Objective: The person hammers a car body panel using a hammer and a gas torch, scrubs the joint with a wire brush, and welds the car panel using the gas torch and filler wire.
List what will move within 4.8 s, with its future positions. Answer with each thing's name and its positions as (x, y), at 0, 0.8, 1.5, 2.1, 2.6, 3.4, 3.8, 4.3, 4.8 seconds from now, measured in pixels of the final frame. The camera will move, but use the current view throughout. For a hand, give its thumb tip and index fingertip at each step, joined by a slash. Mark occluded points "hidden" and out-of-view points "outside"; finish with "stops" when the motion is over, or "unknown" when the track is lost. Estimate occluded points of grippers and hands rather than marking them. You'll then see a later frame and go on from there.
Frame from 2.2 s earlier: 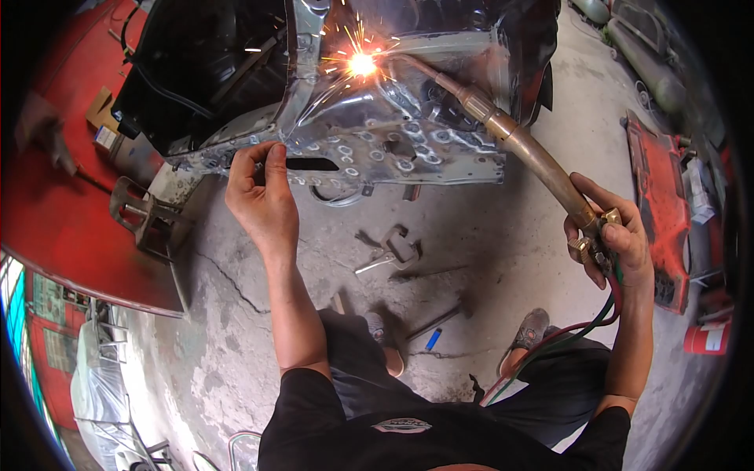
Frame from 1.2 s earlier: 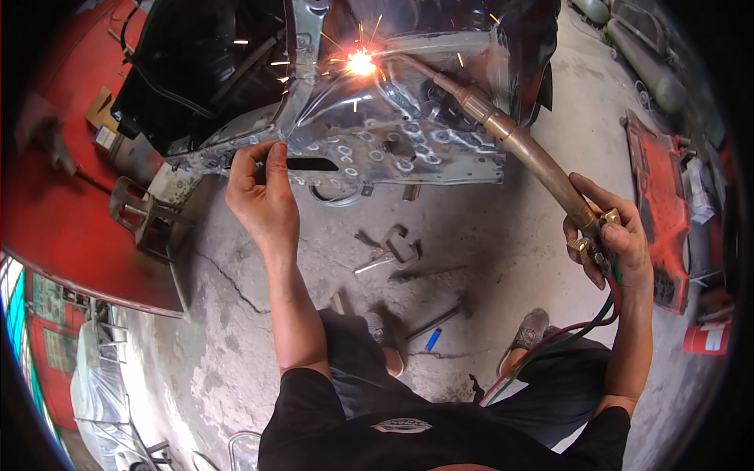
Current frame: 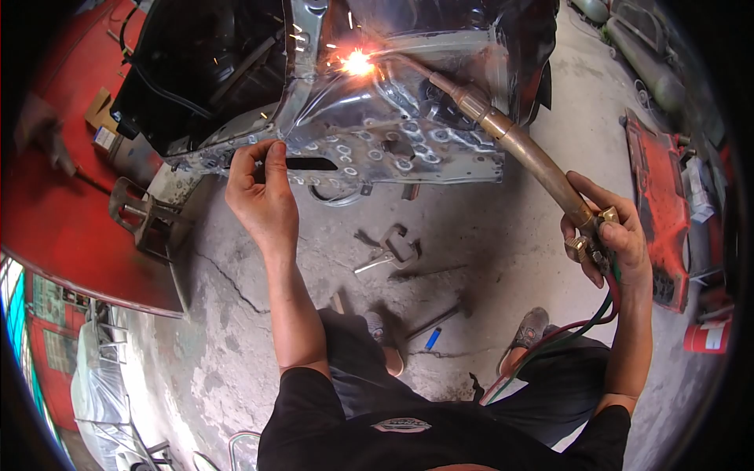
brass gas welding torch: (514, 138) (514, 138) (513, 138) (512, 139) (512, 139) (459, 242) (453, 252) (500, 231) (484, 251)
thin metal filler wire: hidden (295, 121) (295, 121) (294, 121) (293, 123) (380, 332) (356, 269) (270, 165) (378, 333)
right hand: (607, 225)/(567, 177) (606, 225)/(566, 177) (608, 226)/(566, 177) (606, 227)/(565, 177) (605, 226)/(565, 178) (543, 346)/(521, 271) (537, 355)/(515, 280) (583, 368)/(561, 283) (571, 371)/(550, 291)

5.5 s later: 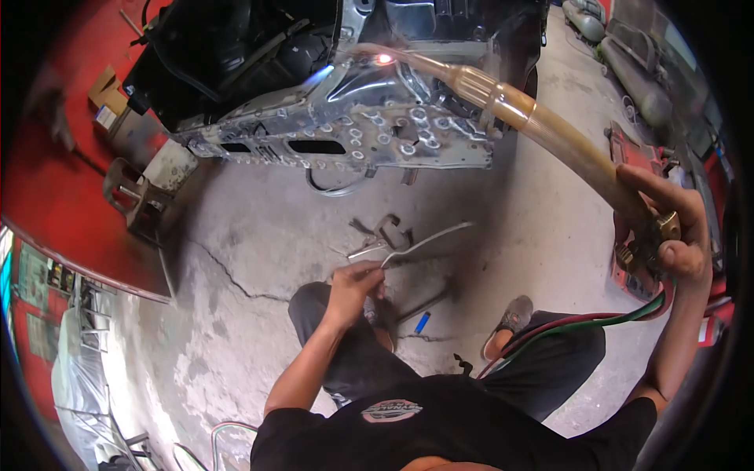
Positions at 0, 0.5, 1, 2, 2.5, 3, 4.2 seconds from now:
brass gas welding torch: (547, 127) (543, 145) (532, 112) (522, 111) stops
thin metal filler wire: (406, 251) (293, 161) (301, 106) (313, 109) stops
left hand: (379, 268)/(384, 263) (284, 190)/(287, 189) (297, 124)/(296, 123) (309, 124)/(308, 124) stops
right hand: (669, 252)/(618, 162) (630, 231)/(597, 180) (611, 184)/(580, 147) (602, 179)/(571, 145) stops

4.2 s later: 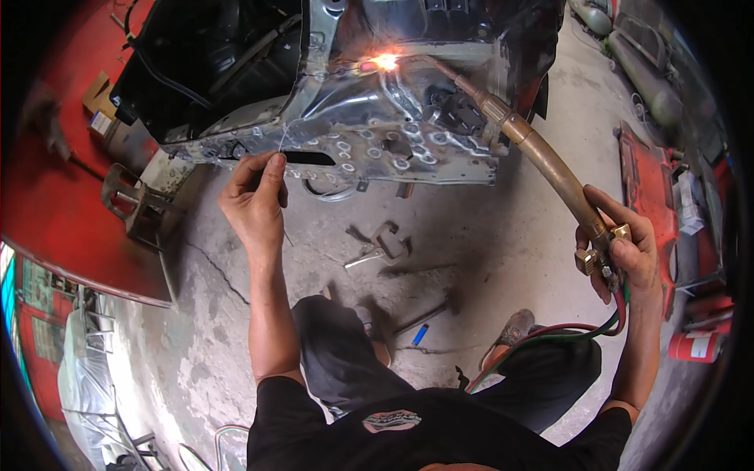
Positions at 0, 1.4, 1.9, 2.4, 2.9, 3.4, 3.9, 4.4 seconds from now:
right hand: (618, 241)/(585, 186) (616, 243)/(583, 188) (615, 242)/(582, 188) (614, 243)/(582, 188) (615, 243)/(582, 189) (616, 243)/(582, 189) (622, 231)/(586, 182) (633, 222)/(593, 174)

